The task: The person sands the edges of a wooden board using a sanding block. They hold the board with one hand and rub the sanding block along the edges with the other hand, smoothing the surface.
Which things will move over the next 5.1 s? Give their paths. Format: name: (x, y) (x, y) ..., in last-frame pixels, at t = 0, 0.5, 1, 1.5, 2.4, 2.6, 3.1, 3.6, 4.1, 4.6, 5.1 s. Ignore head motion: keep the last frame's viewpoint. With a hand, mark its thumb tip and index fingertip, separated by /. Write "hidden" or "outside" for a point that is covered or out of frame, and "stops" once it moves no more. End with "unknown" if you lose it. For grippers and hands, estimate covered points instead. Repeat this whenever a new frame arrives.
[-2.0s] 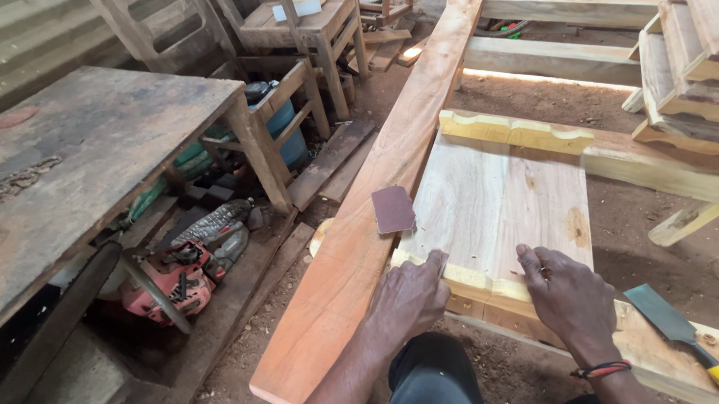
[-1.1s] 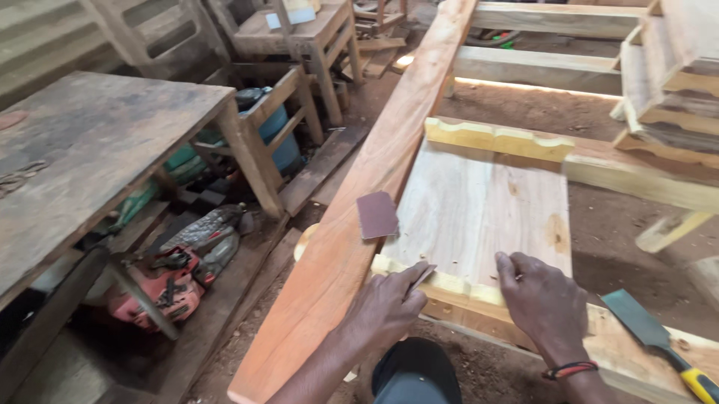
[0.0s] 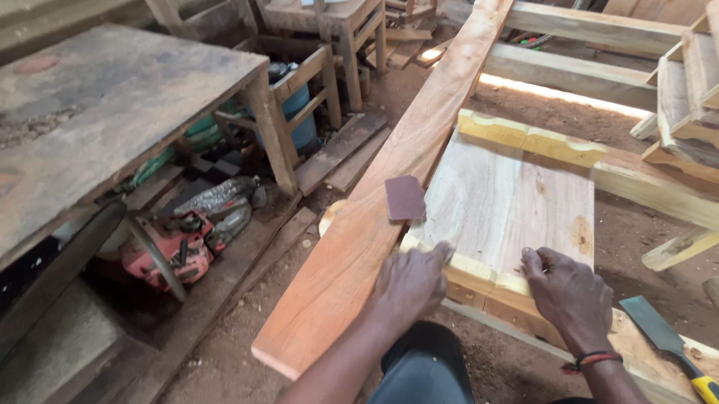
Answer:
left hand: (433, 268)/(441, 250) (436, 264)/(436, 258) (430, 267)/(438, 261) (438, 265)/(441, 265) (442, 264)/(446, 262) (436, 275)/(445, 263) (447, 261)/(449, 260) (440, 271)/(447, 258) (448, 260)/(451, 260) (444, 272)/(454, 257) (442, 263)/(451, 252)
right hand: (530, 253)/(535, 259) (522, 255)/(528, 263) (525, 256)/(531, 260) (527, 260)/(529, 268) stops

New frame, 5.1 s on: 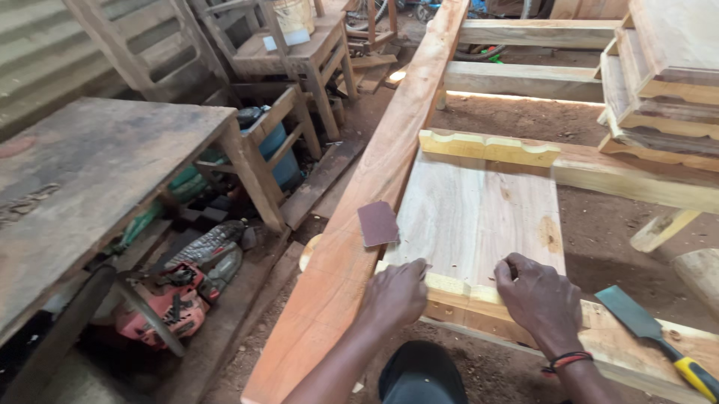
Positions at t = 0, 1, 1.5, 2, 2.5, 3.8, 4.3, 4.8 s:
left hand: (415, 282)/(424, 269) (418, 287)/(428, 270) (414, 294)/(420, 269) (405, 303)/(416, 272) (405, 292)/(415, 268) (397, 291)/(398, 262) (411, 298)/(412, 271) (413, 287)/(418, 269)

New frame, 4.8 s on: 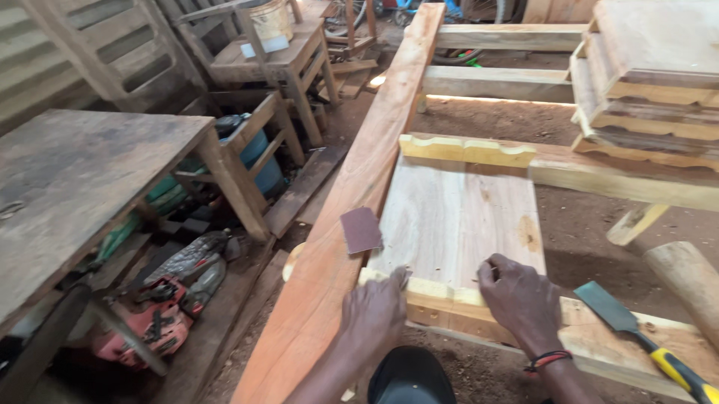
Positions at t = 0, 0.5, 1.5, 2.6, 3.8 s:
left hand: (397, 292)/(402, 274) (409, 283)/(413, 268) (406, 281)/(414, 268) (408, 281)/(414, 273) (398, 302)/(404, 277)

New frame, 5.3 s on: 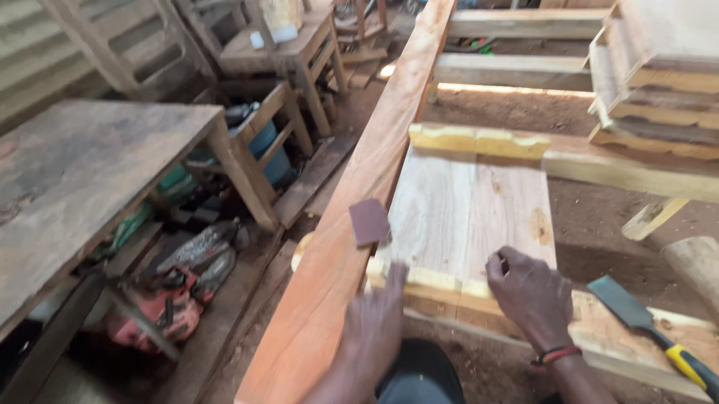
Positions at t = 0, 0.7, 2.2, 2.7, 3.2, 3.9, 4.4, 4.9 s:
left hand: (390, 299)/(396, 259) (382, 301)/(382, 261) (375, 291)/(374, 245) (373, 301)/(371, 259) (380, 286)/(383, 259) (388, 281)/(383, 261) (393, 288)/(384, 256) (397, 294)/(394, 268)
right hand: (500, 256)/(501, 264) (497, 256)/(498, 266) (483, 256)/(492, 273) (481, 253)/(487, 268) (485, 258)/(491, 272) stops

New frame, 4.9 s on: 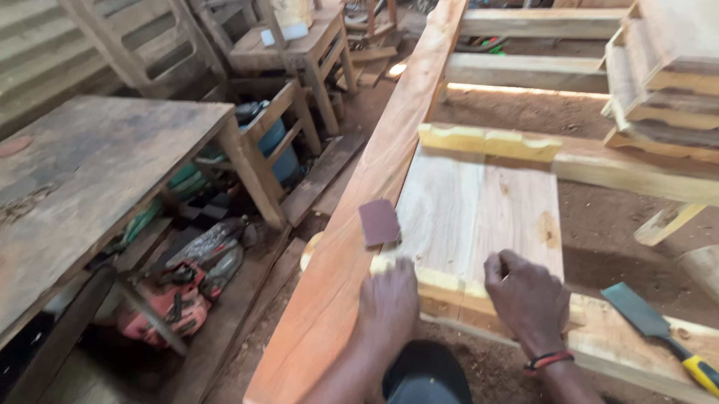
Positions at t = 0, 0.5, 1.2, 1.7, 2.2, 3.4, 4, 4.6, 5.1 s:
folded strip of maroon sandpaper: hidden hidden (505, 285) (547, 289) (524, 279) (395, 271) (450, 236) (384, 300) (373, 307)
left hand: (406, 294)/(403, 268) (418, 278)/(420, 271) (502, 321)/(493, 273) (423, 292)/(415, 263) (394, 287)/(404, 272) (384, 286)/(380, 259) (383, 283)/(383, 260) (375, 273)/(382, 261) (373, 273)/(383, 256)
right hand: (497, 254)/(501, 267) (498, 256)/(502, 266) (515, 261)/(499, 266) (542, 248)/(527, 244) (520, 258)/(518, 231) (386, 270)/(391, 260) (447, 240)/(452, 238) (372, 305)/(397, 272) (376, 318)/(385, 291)

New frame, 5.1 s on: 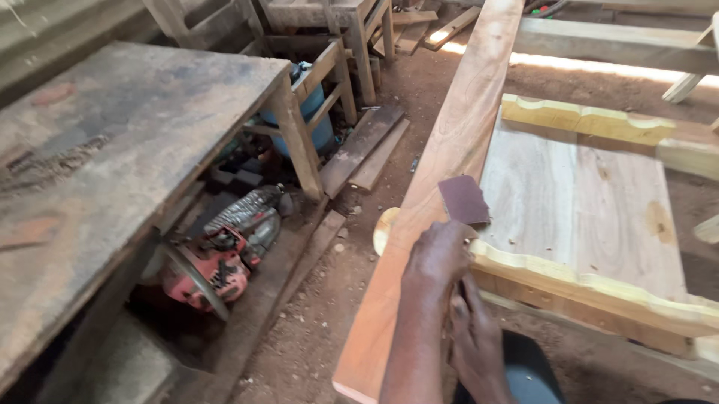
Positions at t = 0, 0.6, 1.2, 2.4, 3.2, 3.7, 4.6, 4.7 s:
folded strip of maroon sandpaper: (458, 294) (486, 261) (478, 247) (477, 259) (481, 251) (488, 263) (485, 276) (486, 265)
right hand: (463, 306)/(474, 278) (479, 285)/(490, 256) (475, 267)/(487, 240) (481, 268)/(487, 241) (484, 271)/(489, 248) (489, 264)/(497, 238) (483, 285)/(498, 254) (486, 279)/(500, 251)

